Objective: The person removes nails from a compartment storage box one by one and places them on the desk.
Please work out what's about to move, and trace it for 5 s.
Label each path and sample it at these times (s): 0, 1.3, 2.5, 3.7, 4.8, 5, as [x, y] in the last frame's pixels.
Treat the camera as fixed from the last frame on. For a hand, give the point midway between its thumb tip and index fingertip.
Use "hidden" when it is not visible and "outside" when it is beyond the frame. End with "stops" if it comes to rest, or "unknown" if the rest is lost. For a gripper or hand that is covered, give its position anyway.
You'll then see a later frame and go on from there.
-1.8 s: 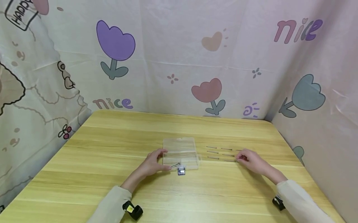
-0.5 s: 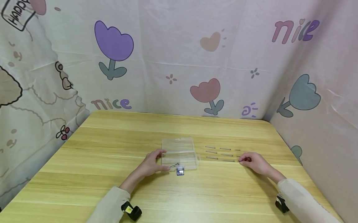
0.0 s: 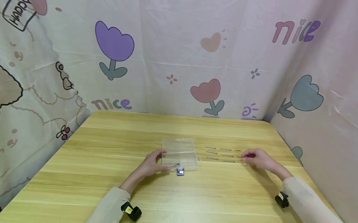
long dark metal nail: [174, 165] [174, 165] [174, 165] [175, 155] [228, 144] [235, 144]
right hand: [240, 160] [172, 164] [169, 168] [172, 157] [226, 145] [235, 146]

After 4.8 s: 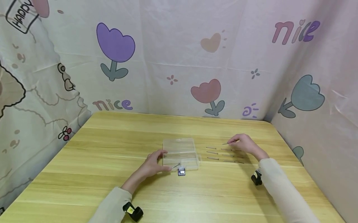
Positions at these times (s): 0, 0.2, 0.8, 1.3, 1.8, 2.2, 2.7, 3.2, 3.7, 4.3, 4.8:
long dark metal nail: [228, 144] [236, 144] [252, 149] stops
right hand: [227, 145] [235, 146] [250, 152] [252, 154] [251, 154] [252, 151] [250, 146] [217, 148] [185, 157] [168, 166] [168, 168]

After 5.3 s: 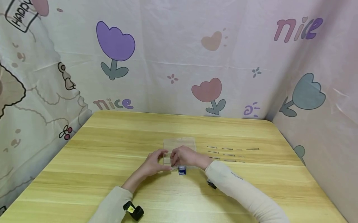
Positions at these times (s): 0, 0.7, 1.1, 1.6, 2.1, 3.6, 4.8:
long dark metal nail: [175, 165] [175, 166] [174, 164] [175, 157] [204, 148] [256, 155] [257, 156]
right hand: [169, 168] [168, 168] [167, 164] [172, 158] [200, 150] [254, 158] [255, 157]

